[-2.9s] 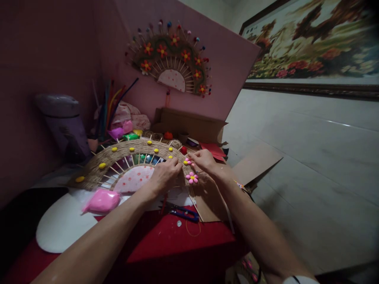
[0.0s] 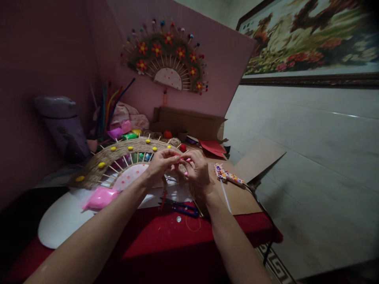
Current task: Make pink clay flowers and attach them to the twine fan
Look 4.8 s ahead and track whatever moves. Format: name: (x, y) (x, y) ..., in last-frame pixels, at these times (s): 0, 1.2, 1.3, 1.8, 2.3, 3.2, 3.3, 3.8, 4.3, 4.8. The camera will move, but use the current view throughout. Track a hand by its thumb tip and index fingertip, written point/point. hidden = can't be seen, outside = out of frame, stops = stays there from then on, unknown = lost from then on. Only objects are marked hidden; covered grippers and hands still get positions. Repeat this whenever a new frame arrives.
small lump of pink clay: (179, 159) (181, 159) (180, 159) (174, 162) (174, 166) (172, 167) stops
left hand: (182, 157)/(180, 157) (181, 155)/(180, 156) (182, 156)/(180, 156) (180, 153)/(181, 158) (184, 154)/(178, 165) stops

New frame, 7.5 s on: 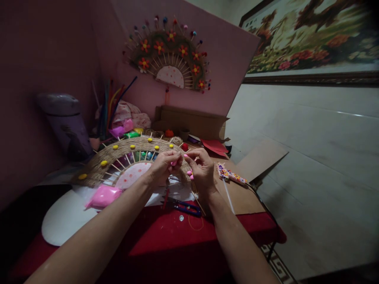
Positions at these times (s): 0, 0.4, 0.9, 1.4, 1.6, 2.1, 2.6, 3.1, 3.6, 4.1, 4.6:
pink clay petal: (186, 156) (184, 156) (183, 157) (184, 157) (181, 152) (188, 147) (187, 151) (187, 153) stops
left hand: (184, 153)/(179, 160) (185, 151)/(181, 161) (185, 151)/(182, 161) (187, 156)/(178, 163) (183, 153)/(181, 156) (186, 152)/(185, 151) (182, 155)/(185, 156) (184, 155)/(185, 158) (184, 156)/(186, 159) (178, 154)/(186, 154) (177, 156)/(184, 156)
right hand: (186, 157)/(186, 157) (184, 158)/(185, 158) (184, 158)/(184, 158) (184, 158)/(185, 157) (203, 149)/(199, 152) (212, 146)/(206, 153) (205, 151)/(201, 157) (201, 153)/(199, 158) stops

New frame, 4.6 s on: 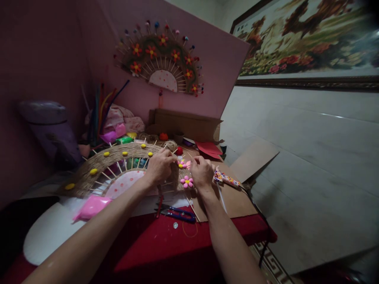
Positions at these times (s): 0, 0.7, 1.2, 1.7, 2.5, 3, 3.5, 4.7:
left hand: (171, 161)/(178, 162) (170, 165)/(180, 165) (170, 162)/(179, 161) (145, 159)/(147, 159) (143, 160)/(145, 159) (137, 161)/(140, 155) (167, 152)/(165, 152) (173, 164)/(174, 164)
right hand: (193, 159)/(193, 161) (193, 159)/(192, 161) (193, 159)/(193, 162) (194, 160)/(193, 162) (200, 158)/(197, 160) (199, 159)/(198, 162) (203, 153)/(199, 157) (184, 164)/(187, 156)

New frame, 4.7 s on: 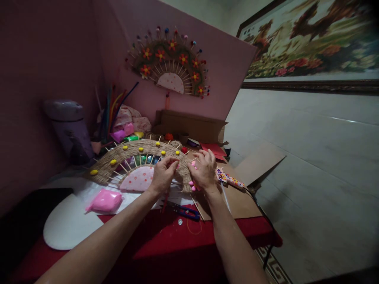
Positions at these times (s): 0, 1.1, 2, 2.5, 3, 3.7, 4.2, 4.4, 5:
small lump of pink clay: (176, 166) (182, 165) (183, 165) (182, 167) (177, 164) (173, 176) stops
pink clay petal: hidden hidden hidden hidden (190, 164) (183, 164) stops
left hand: (179, 162)/(180, 162) (183, 163)/(178, 161) (182, 161)/(178, 162) (184, 164)/(179, 164) (182, 161)/(179, 157) (185, 163)/(181, 170) (186, 162)/(179, 171) stops
right hand: (189, 163)/(193, 155) (180, 167)/(180, 163) (183, 165)/(181, 164) (183, 166)/(181, 166) (191, 163)/(189, 166) (184, 165)/(184, 161) stops

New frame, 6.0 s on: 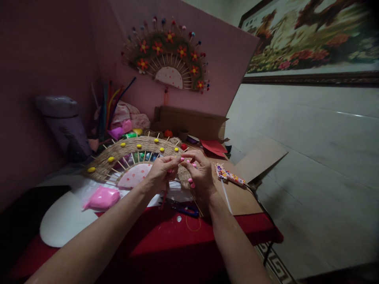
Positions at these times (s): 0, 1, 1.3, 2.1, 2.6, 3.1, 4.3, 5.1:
pink clay petal: (182, 159) (181, 160) (183, 160) (181, 160) (180, 160) (181, 160) (187, 165) (187, 165)
left hand: (183, 158)/(176, 168) (182, 157)/(175, 167) (182, 156)/(180, 163) (184, 159)/(181, 163) (183, 158)/(177, 166) (181, 157)/(174, 166) (186, 165)/(186, 165) (187, 166)/(185, 165)
right hand: (182, 160)/(182, 159) (181, 162)/(181, 161) (183, 160)/(184, 160) (183, 160)/(182, 159) (183, 160)/(182, 160) (183, 160)/(183, 160) (201, 154)/(197, 161) (207, 153)/(202, 157)

